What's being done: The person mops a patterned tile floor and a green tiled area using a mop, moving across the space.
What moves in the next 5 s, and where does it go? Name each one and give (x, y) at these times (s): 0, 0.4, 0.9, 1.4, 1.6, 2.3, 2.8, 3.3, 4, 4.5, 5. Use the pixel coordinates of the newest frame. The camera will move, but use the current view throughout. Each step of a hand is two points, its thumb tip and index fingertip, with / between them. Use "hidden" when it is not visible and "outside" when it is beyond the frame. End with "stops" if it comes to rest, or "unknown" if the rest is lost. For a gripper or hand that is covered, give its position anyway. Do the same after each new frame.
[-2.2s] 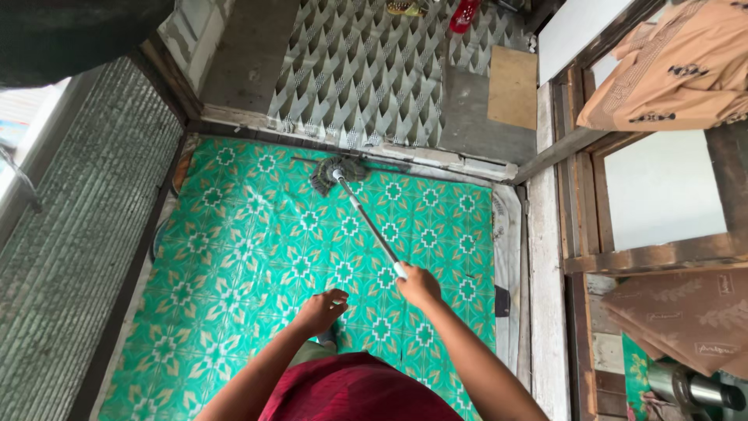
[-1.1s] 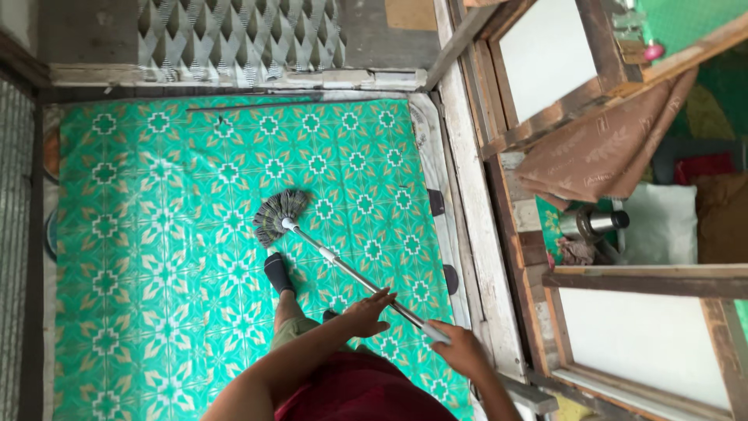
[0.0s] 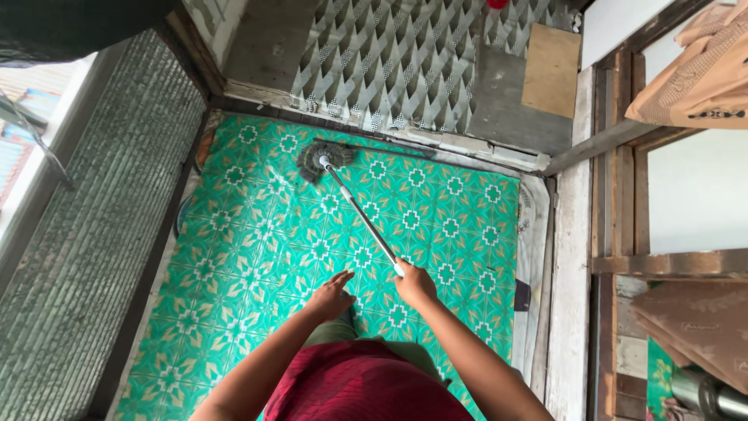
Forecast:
spin mop with grey head and metal handle: (346, 194) (342, 210) (375, 270) (394, 344) (392, 344) (390, 221) (411, 131) (422, 68) (432, 54) (505, 73) (464, 52)
left hand: (353, 300)/(352, 273) (354, 311)/(352, 285) (374, 364)/(373, 335) (386, 410)/(388, 382) (376, 410)/(376, 384) (381, 310)/(381, 294) (407, 217)/(405, 201) (441, 137)/(438, 108) (456, 106)/(457, 103) (506, 131)/(511, 130) (477, 107)/(482, 105)
right hand: (396, 277)/(397, 258) (397, 305)/(396, 280) (435, 375)/(433, 344) outside/(487, 416) outside (439, 306)/(441, 301) (470, 185)/(472, 178) (489, 73)/(488, 76) (527, 30)/(515, 44) (552, 49)/(558, 63) (535, 12)/(540, 32)

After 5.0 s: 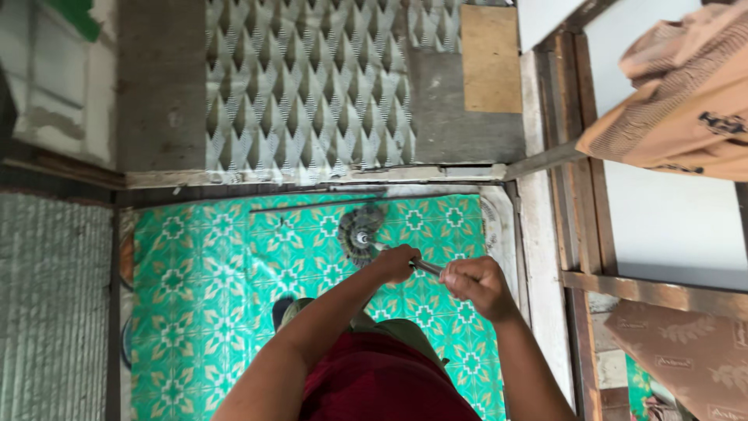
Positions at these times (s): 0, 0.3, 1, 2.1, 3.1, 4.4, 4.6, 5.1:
spin mop with grey head and metal handle: (379, 248) (313, 270) (283, 305) (410, 385) outside outside outside outside
left hand: (411, 270)/(418, 263) (360, 284)/(367, 271) (327, 326)/(328, 309) (430, 417)/(434, 404) (231, 416)/(225, 400) outside outside/(320, 405) outside
right hand: (452, 276)/(464, 296) (376, 295)/(390, 314) (284, 376)/(306, 384) outside outside outside outside outside

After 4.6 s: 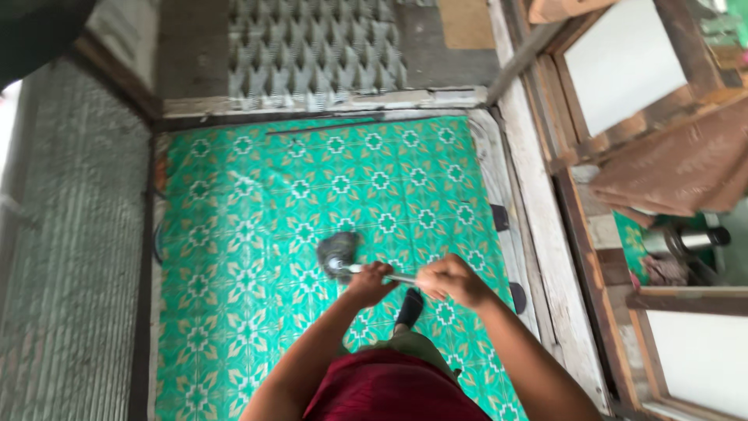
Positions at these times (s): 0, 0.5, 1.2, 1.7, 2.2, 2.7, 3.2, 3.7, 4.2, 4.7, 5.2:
spin mop with grey head and metal handle: (354, 269) (223, 346) (432, 300) (520, 308) (377, 336) (242, 413) (236, 407) (374, 334) (504, 333) (389, 368) (264, 415)
left hand: (397, 285)/(391, 271) (285, 329)/(276, 318) (468, 324)/(464, 307) (524, 351)/(524, 338) (428, 345)/(422, 331) (304, 390)/(298, 372) (297, 388)/(290, 373) (428, 365)/(421, 343) (501, 370)/(498, 356) (445, 371)/(437, 352) (332, 397)/(324, 382)
right hand: (421, 278)/(438, 294) (286, 329)/(293, 340) (503, 353)/(523, 372) (559, 380)/(582, 387) (489, 340)/(501, 359) (307, 404)/(329, 414) outside (460, 416)/outside (487, 418)/(508, 419) (494, 374)/(502, 390) (356, 394)/(373, 405)

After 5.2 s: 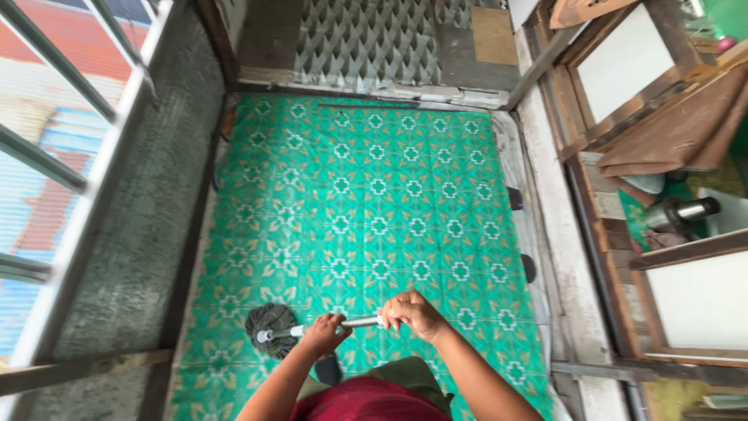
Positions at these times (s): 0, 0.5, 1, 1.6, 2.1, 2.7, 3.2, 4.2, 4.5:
spin mop with grey head and metal handle: (297, 331) (279, 324) (345, 286) (479, 279) (396, 294) (292, 320) (349, 301) (429, 313) (341, 331)
left hand: (352, 333)/(344, 321) (334, 330)/(326, 316) (392, 310)/(385, 297) (479, 320)/(482, 309) (421, 325)/(419, 312) (328, 335)/(319, 317) (393, 328)/(384, 305) (454, 348)/(451, 333) (387, 346)/(378, 333)
right hand: (393, 309)/(407, 321) (365, 309)/(378, 329) (454, 292)/(459, 315) (495, 321)/(515, 336) (464, 321)/(471, 338) (344, 338)/(354, 353) (434, 336)/(431, 345) (500, 362)/(512, 378) (437, 341)/(427, 352)

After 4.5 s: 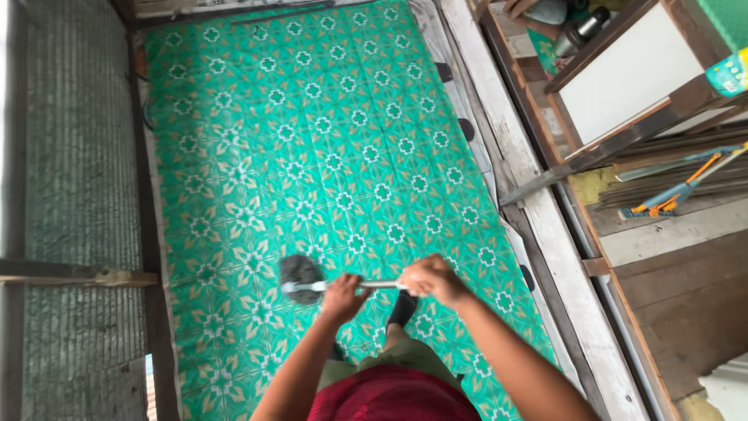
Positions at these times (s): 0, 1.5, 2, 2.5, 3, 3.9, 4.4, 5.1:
spin mop with grey head and metal handle: (319, 285) (528, 240) (434, 286) (243, 345) (247, 348) (489, 281) (329, 329) (232, 374)
left hand: (371, 292)/(360, 281) (519, 280)/(512, 265) (476, 305)/(464, 290) (307, 334)/(294, 321) (307, 337)/(294, 322) (499, 309)/(495, 289) (379, 322)/(368, 307) (280, 365)/(271, 355)
right hand: (414, 273)/(406, 285) (519, 300)/(545, 312) (547, 292)/(560, 314) (337, 328)/(351, 345) (316, 370)/(337, 378) (561, 358)/(573, 370) (425, 324)/(441, 343) outside

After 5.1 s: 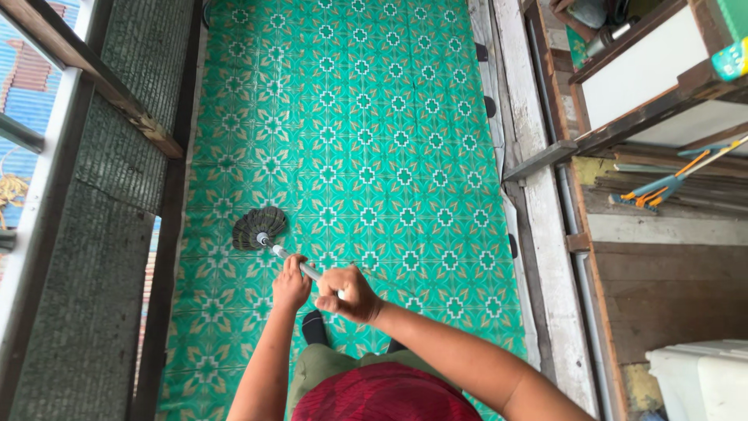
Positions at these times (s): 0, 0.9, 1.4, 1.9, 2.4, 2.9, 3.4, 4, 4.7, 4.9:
spin mop with grey head and metal handle: (279, 250) (509, 258) (462, 278) (369, 292) (223, 344) (200, 351) (281, 336) (450, 376) (407, 376) (315, 371)
left hand: (312, 268)/(303, 260) (496, 292)/(492, 275) (484, 310)/(475, 294) (393, 312)/(389, 293) (284, 337)/(275, 323) (266, 341)/(257, 327) (346, 344)/(336, 328) (470, 397)/(464, 373) (455, 400)/(444, 382) (379, 388)/(369, 370)
right hand: (322, 302)/(331, 302) (533, 315)/(552, 330) (567, 321)/(567, 339) (417, 336)/(426, 349) (286, 344)/(304, 358) (265, 360)/(281, 375) (386, 379)/(381, 387) outside outside (449, 405)/(431, 416)

